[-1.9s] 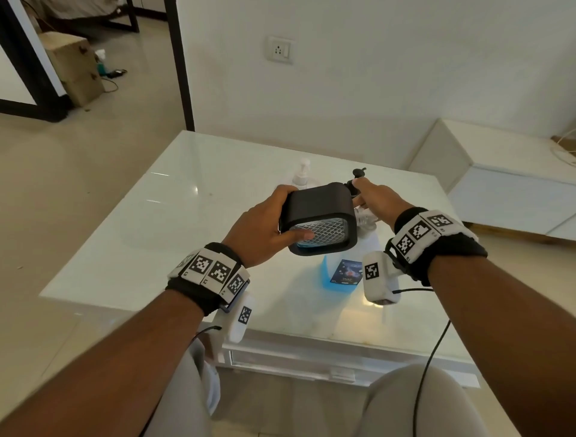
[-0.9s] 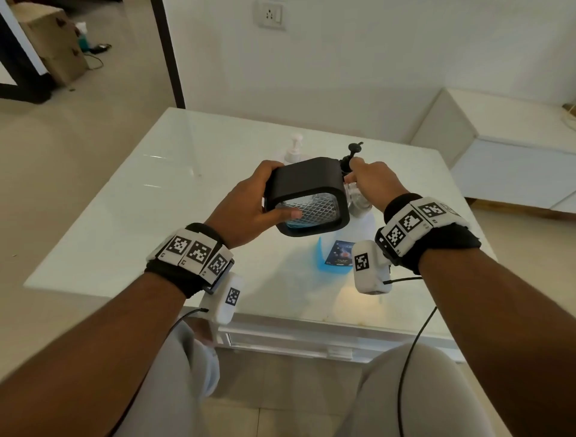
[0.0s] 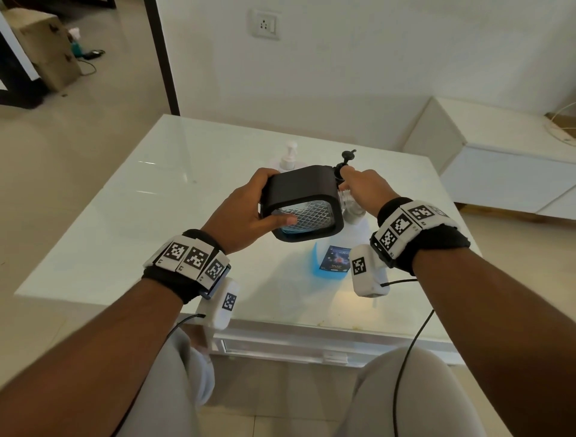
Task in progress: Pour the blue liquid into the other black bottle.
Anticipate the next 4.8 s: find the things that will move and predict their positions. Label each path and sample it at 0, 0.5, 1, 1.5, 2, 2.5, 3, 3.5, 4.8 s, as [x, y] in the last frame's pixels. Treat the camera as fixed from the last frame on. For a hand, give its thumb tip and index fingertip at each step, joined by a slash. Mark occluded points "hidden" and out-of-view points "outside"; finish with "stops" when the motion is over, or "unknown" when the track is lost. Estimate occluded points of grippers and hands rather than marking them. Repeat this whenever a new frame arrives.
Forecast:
right hand: [341, 172]/[338, 187] [344, 173]/[337, 189] [343, 169]/[339, 187] [350, 168]/[342, 187] [348, 170]/[339, 189] [353, 165]/[341, 191] [350, 162]/[339, 193] [349, 166]/[338, 192] [343, 169]/[336, 191]

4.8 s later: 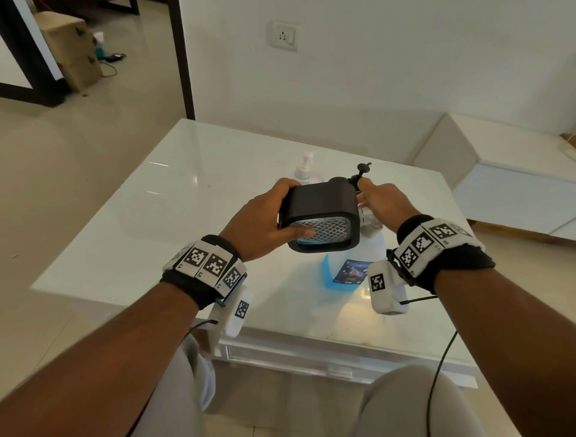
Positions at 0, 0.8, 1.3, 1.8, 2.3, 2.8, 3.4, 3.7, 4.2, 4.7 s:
right hand: [358, 182]/[350, 203] [358, 188]/[356, 200] [360, 185]/[354, 202] [358, 186]/[355, 204] [359, 187]/[357, 206] [363, 189]/[361, 205] [362, 185]/[357, 203] [369, 187]/[358, 203] [363, 184]/[357, 201] [363, 183]/[356, 204]

